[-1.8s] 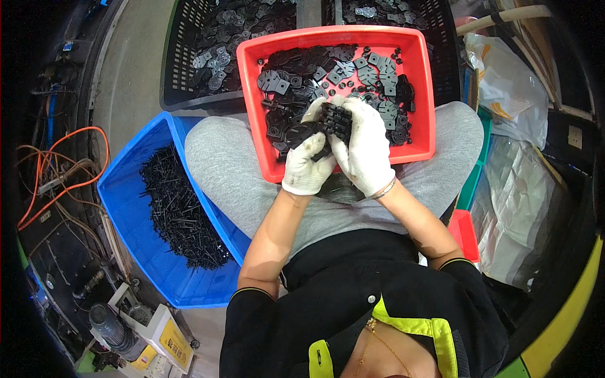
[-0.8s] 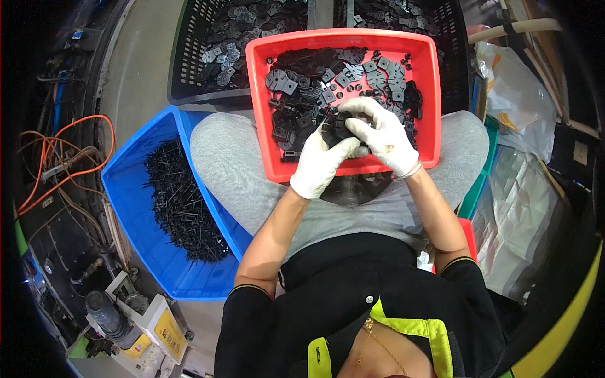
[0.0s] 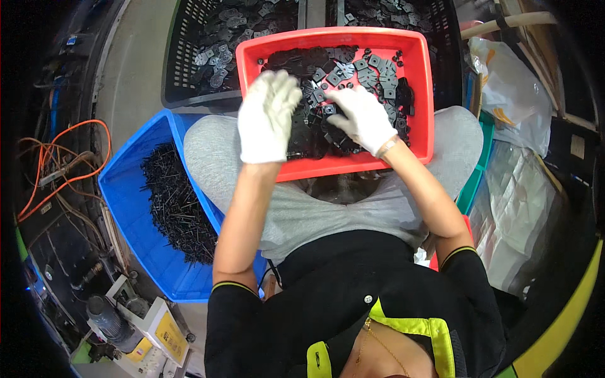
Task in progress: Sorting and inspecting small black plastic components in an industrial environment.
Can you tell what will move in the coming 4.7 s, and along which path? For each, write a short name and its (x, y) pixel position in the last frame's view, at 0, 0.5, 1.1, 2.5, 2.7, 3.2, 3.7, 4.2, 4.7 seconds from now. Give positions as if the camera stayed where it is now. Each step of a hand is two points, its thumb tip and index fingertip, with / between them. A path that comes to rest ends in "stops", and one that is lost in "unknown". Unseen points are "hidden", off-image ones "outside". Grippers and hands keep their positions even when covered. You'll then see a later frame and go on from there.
handful of black plastic parts: hidden (321, 154) (310, 143) (319, 125) (320, 126) (323, 121) (319, 117) stops
left hand: (257, 78)/(270, 72) (308, 123)/(326, 120) (298, 120)/(317, 115) (309, 128)/(308, 98) (314, 131)/(314, 101) (315, 132)/(313, 99) (308, 132)/(309, 96) stops
right hand: (336, 119)/(333, 98) (331, 160)/(328, 138) (353, 119)/(359, 107) (369, 84)/(367, 74) (372, 73)/(366, 58) (377, 80)/(367, 70) (371, 86)/(376, 75) (338, 87)/(359, 73) (355, 76)/(360, 63)

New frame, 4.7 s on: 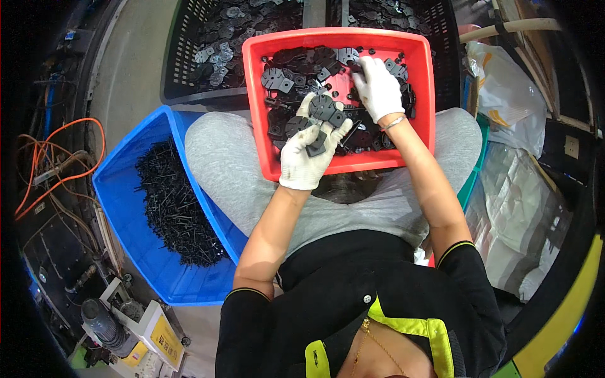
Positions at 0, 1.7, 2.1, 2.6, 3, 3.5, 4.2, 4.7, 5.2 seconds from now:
handful of black plastic parts: (324, 112) (332, 118) (332, 119) (337, 129) (339, 126) (334, 122) (328, 125) (336, 121) (337, 123)
left hand: (312, 127)/(311, 95) (317, 133)/(321, 98) (321, 132)/(325, 99) (321, 138)/(329, 101) (324, 135)/(331, 98) (319, 140)/(325, 99) (323, 147)/(323, 103) (322, 152)/(326, 98) (320, 156)/(326, 99)
right hand: (358, 76)/(362, 63) (363, 86)/(367, 77) (360, 69)/(356, 56) (352, 118)/(334, 107) (384, 66)/(383, 56) (353, 157)/(339, 145) (331, 143)/(342, 106) (342, 139)/(359, 94) (342, 147)/(355, 103)

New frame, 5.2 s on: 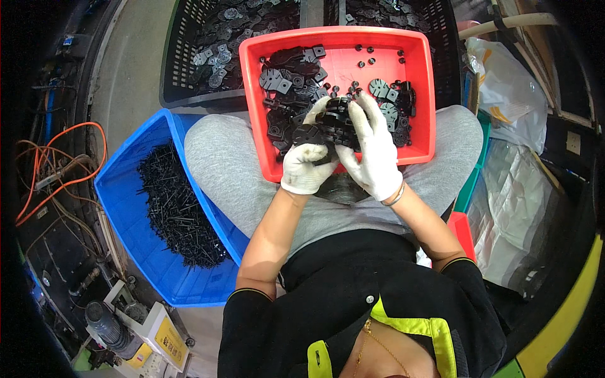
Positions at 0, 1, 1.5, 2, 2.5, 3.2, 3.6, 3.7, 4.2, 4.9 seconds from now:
handful of black plastic parts: (337, 123) (334, 127) (334, 123) (333, 129) (329, 132) hidden hidden hidden hidden hidden
small stack of black plastic parts: hidden hidden hidden hidden (299, 132) outside (357, 48) (350, 60) (340, 81) hidden
round black plastic parts with tab: hidden hidden hidden hidden (359, 160) (414, 116) (405, 113) (400, 116) (389, 121) (381, 103)
left hand: (319, 156)/(325, 98) (315, 151)/(320, 101) (316, 147)/(320, 100) (313, 152)/(317, 106) (309, 149)/(315, 109) outside (382, 59)/(365, 32) (381, 75)/(361, 41) (363, 96)/(338, 51) outside
right hand: (342, 146)/(353, 102) (355, 130)/(353, 116) (353, 125)/(352, 114) (359, 142)/(358, 132) (371, 162)/(370, 156) (426, 122)/(424, 113) (414, 120)/(414, 112) (408, 122)/(409, 112) (395, 126)/(395, 119) (395, 109)/(392, 97)

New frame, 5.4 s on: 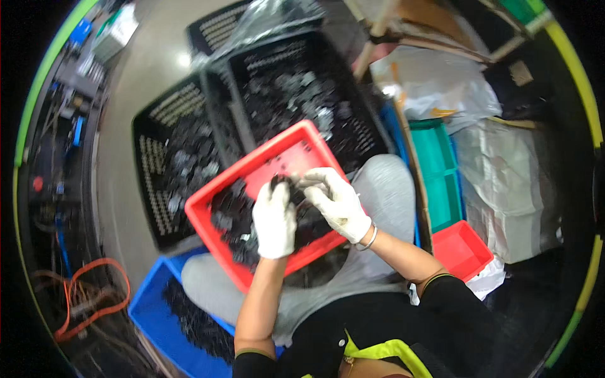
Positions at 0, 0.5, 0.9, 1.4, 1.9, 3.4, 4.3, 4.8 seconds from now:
round black plastic parts with tab: (282, 186) (304, 168) (313, 171) (302, 208) (299, 248) (307, 258) (305, 247) (305, 255)
small trimming knife: hidden (407, 24) (411, 30) (339, 179) (320, 228) (326, 242) (324, 233) (322, 252)
left hand: (289, 187)/(290, 181) (306, 164)/(304, 155) (309, 167)/(309, 160) (313, 211)/(302, 188) (306, 249)/(306, 235) (320, 252)/(319, 261) (310, 250)/(303, 224) (315, 262)/(304, 226)
right hand: (314, 185)/(315, 170) (412, 40)/(414, 25) (419, 44)/(417, 36) (357, 177)/(347, 171) (330, 224)/(323, 218) (331, 237)/(335, 237) (334, 232)/(332, 239) (330, 248)/(330, 256)

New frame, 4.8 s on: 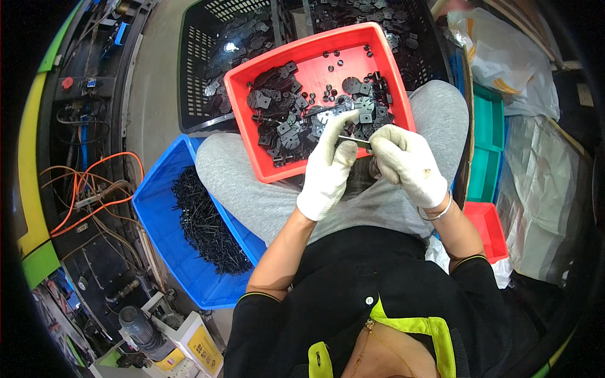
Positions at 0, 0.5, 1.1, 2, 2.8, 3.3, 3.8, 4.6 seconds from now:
round black plastic parts with tab: (344, 140) (343, 137) (340, 137) (347, 138) (335, 137) (330, 129) (341, 77) (353, 100)
small trimming knife: (364, 143) (365, 145) (366, 143) (364, 140) (368, 134) (440, 51) outside hidden
left hand: (356, 143)/(350, 114) (359, 144)/(346, 123) (363, 147)/(345, 120) (354, 136)/(357, 123) (339, 128)/(350, 135) (305, 109)/(349, 121) (340, 75)/(359, 67) (347, 94)/(357, 104)
right hand: (375, 139)/(371, 151) (376, 142)/(372, 154) (381, 140)/(373, 152) (375, 140)/(364, 150) (379, 133)/(373, 141) (448, 58)/(439, 63) outside (362, 75)/(350, 72)

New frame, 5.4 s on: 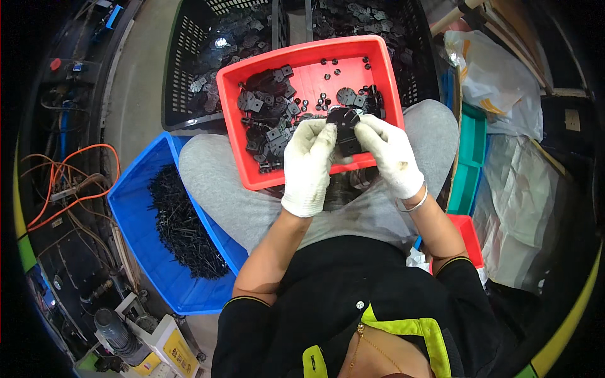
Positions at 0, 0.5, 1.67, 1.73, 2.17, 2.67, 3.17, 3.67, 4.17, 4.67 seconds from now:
round black plastic parts with tab: (344, 128) (365, 91) hidden hidden hidden hidden hidden hidden hidden hidden
few stacked black plastic parts: hidden hidden (309, 157) (308, 157) (304, 168) (298, 182) (295, 187) (309, 192) (329, 184) (320, 194)
black plastic sprue: hidden hidden (312, 120) (312, 120) (312, 120) (312, 120) (311, 131) (304, 129) (286, 96) hidden
left hand: (329, 125)/(334, 123) (307, 130)/(316, 133) (304, 148)/(307, 136) (299, 147)/(305, 136) (300, 160)/(300, 144) (296, 170)/(294, 159) (297, 177)/(295, 165) (313, 184)/(311, 170) (334, 180)/(333, 168) (328, 194)/(328, 180)
right hand: (357, 131)/(351, 130) (367, 99)/(363, 116) (354, 115)/(357, 108) (362, 100)/(364, 95) (328, 177)/(328, 160) (332, 120)/(330, 115) (332, 145)/(330, 138) (332, 136)/(333, 130) (316, 114)/(316, 118) (192, 240)/(194, 231)

